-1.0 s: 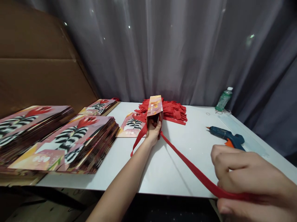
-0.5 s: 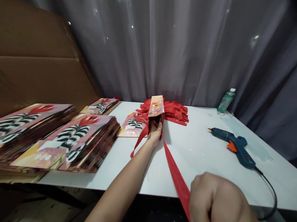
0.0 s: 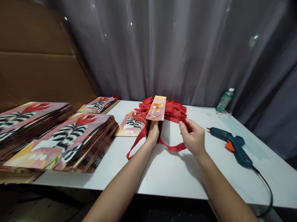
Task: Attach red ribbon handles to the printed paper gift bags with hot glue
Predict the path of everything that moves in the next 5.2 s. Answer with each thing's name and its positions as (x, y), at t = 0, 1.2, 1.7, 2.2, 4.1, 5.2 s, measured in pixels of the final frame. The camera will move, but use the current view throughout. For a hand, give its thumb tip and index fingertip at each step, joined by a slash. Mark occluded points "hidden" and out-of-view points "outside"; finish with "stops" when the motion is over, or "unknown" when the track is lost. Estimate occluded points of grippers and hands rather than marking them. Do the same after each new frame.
printed paper gift bag: (156, 112) (157, 115) (160, 115) (166, 113) (168, 126) (170, 124)
red ribbon handle: (175, 148) (171, 153) (172, 154) (169, 150) (167, 176) (166, 177)
left hand: (157, 118)/(157, 114) (165, 120)/(167, 121) (169, 121)/(169, 123) (174, 124)/(171, 126) (180, 144)/(176, 143) (173, 125)/(173, 129)
right hand: (181, 123)/(179, 124) (170, 133)/(170, 139) (171, 133)/(174, 139) (171, 134)/(172, 140) (176, 180)/(168, 172) (165, 159)/(161, 159)

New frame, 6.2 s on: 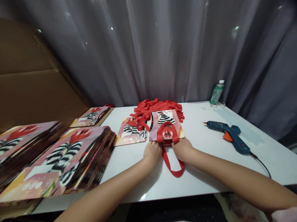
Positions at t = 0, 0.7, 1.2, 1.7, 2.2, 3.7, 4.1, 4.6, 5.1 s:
red ribbon handle: (177, 174) (180, 179) (180, 181) (166, 174) (173, 186) stops
left hand: (160, 150)/(162, 146) (161, 157)/(165, 156) (157, 152)/(161, 137) (158, 152)/(161, 137) (159, 152)/(161, 136) (158, 153)/(162, 138) (159, 152)/(162, 137) (159, 151)/(161, 135) (159, 150)/(161, 135)
right hand: (177, 147)/(174, 147) (176, 153)/(180, 157) (169, 167)/(176, 164) (170, 182)/(173, 186) (170, 172)/(169, 165) (158, 135)/(153, 133) (162, 128)/(160, 129) (183, 172)/(174, 160) (187, 173)/(176, 159)

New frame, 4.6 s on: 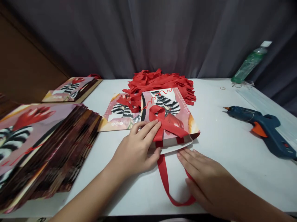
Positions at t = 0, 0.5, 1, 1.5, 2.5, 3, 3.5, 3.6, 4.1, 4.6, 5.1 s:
left hand: (157, 146)/(162, 124) (156, 145)/(161, 123) (157, 145)/(161, 124) (157, 146)/(160, 124) (158, 147)/(161, 126) (158, 147)/(162, 125) (158, 147)/(162, 125) (158, 147)/(161, 125) (163, 149)/(162, 125) (167, 149)/(163, 123) (167, 149)/(163, 123)
right hand: (190, 178)/(177, 158) (196, 181)/(180, 159) (192, 173)/(181, 153) (167, 190)/(160, 163) (171, 180)/(162, 165) (171, 181)/(163, 167) unknown

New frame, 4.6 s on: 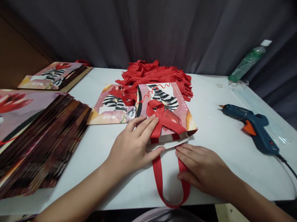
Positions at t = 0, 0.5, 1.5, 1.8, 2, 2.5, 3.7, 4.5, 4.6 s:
left hand: (161, 145)/(157, 118) (161, 145)/(157, 118) (161, 145)/(158, 118) (161, 145)/(158, 118) (161, 145)/(158, 118) (160, 145)/(157, 118) (154, 176)/(163, 151) (156, 178)/(165, 151) (156, 176)/(165, 150)
right hand: (178, 172)/(175, 155) (179, 168)/(175, 150) (180, 164)/(175, 150) (184, 165)/(178, 153) (183, 158)/(180, 147) (178, 162)/(175, 150) (177, 164)/(175, 147) (178, 159)/(176, 146) (176, 159)/(175, 146)

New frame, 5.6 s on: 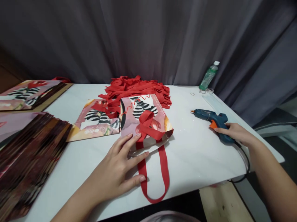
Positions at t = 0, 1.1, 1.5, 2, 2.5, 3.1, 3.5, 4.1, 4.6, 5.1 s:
blue hot glue gun: (218, 121) (199, 159) (183, 156) (173, 149) (169, 149) stops
left hand: (140, 174)/(149, 153) (138, 171)/(151, 155) (138, 171)/(151, 156) (136, 171)/(151, 156) stops
right hand: (213, 128)/(218, 130) (208, 180)/(187, 180) (188, 169)/(170, 174) (174, 166)/(168, 177) (169, 161)/(164, 169) (166, 164)/(162, 168) (166, 164)/(159, 170) (166, 163)/(159, 167) (168, 161)/(161, 167) (166, 162)/(157, 163)

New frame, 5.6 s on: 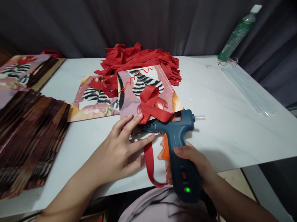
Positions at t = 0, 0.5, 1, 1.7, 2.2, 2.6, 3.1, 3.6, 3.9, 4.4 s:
blue hot glue gun: (176, 133) (184, 132) (192, 137) (186, 137) (183, 137) (182, 137) (184, 137) (190, 139) (195, 142) (189, 149)
left hand: (138, 153)/(154, 136) (139, 152)/(153, 137) (142, 154)/(155, 137) (142, 155)/(154, 138) (142, 156)/(154, 138) (142, 156)/(154, 139) (142, 156)/(154, 138) (143, 156)/(154, 138) (143, 156)/(154, 138) (144, 158)/(154, 139)
right hand: (172, 149)/(164, 148) (183, 150)/(172, 145) (186, 158)/(180, 160) (179, 156)/(172, 143) (174, 156)/(170, 145) (170, 155)/(168, 147) (172, 155)/(170, 148) (175, 159)/(178, 159) (182, 160)/(183, 157) (191, 167)/(187, 165)

